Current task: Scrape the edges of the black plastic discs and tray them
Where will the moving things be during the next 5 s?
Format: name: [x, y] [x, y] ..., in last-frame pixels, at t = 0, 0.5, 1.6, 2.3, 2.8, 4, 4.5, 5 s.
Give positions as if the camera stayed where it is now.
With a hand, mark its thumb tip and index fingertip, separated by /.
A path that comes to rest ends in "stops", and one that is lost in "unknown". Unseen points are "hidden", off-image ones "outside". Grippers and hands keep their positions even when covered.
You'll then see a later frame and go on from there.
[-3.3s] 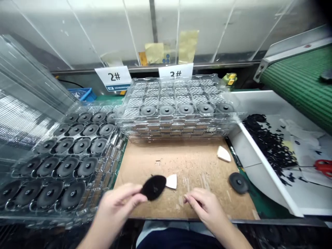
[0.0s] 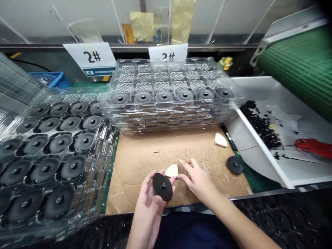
black plastic disc: [162, 186] [156, 178] [194, 201] [186, 186] [185, 199] [192, 209] [189, 205] [186, 200]
white wedge sponge: [172, 171] [171, 165] [189, 177] [206, 173] [188, 208] hidden hidden [192, 185]
left hand: [161, 196]/[157, 175] [150, 188]/[151, 166] [192, 210]/[185, 174] [180, 197]/[178, 171] [184, 205]/[182, 175] [182, 212]/[191, 185] unknown
right hand: [179, 175]/[175, 166] [171, 172]/[163, 163] [201, 177]/[186, 175] [203, 178]/[192, 168] [203, 211]/[184, 208] [201, 196]/[183, 201] [215, 212]/[192, 218] [199, 183]/[191, 180]

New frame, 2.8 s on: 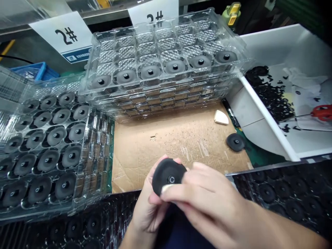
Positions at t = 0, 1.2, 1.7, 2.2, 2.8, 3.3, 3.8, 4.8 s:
black plastic disc: [170, 179] [179, 188] [175, 184] [170, 180] [157, 177] hidden hidden [169, 191]
white wedge sponge: [167, 189] hidden hidden [186, 165] [164, 197] [161, 174] [172, 158] hidden
left hand: [164, 186]/[170, 156] [167, 191]/[181, 165] unknown
right hand: [183, 192]/[164, 189] [184, 176]/[167, 182] [195, 192]/[170, 198] [193, 162]/[185, 159] [158, 190]/[145, 187] [179, 185]/[162, 179] [182, 164]/[166, 164] [172, 178]/[153, 183]

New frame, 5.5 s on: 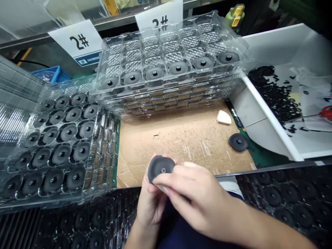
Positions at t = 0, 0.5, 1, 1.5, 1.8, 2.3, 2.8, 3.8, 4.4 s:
black plastic disc: [162, 172] [175, 181] [173, 191] [162, 181] [160, 177] [161, 175] [195, 179] [236, 190] [236, 175]
white wedge sponge: [161, 187] [187, 176] [194, 170] [199, 165] [180, 177] [194, 165] [191, 151] stops
left hand: [157, 181]/[158, 157] [163, 188]/[171, 160] [158, 194]/[176, 168] [145, 193]/[160, 163] [147, 188]/[156, 162] [145, 184]/[157, 160] [199, 197]/[180, 164] [252, 226]/[226, 147] [243, 196]/[221, 143]
right hand: [162, 188]/[149, 185] [194, 175]/[180, 174] [173, 178]/[156, 181] [197, 163]/[189, 159] [185, 180]/[173, 175] [193, 163]/[187, 158] [212, 169]/[208, 157] [247, 203]/[251, 193] [237, 172]/[232, 169]

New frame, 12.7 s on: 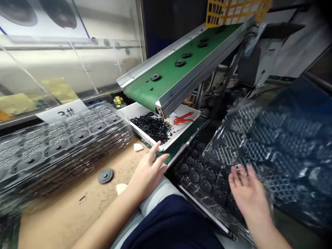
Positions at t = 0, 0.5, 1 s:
clear plastic tray: [278, 159] [229, 188] [224, 182]
left hand: [166, 166]/[170, 157] [166, 188]/[171, 185] unknown
right hand: [248, 171]/[247, 165] [205, 184]/[201, 182] [198, 182]/[193, 181]

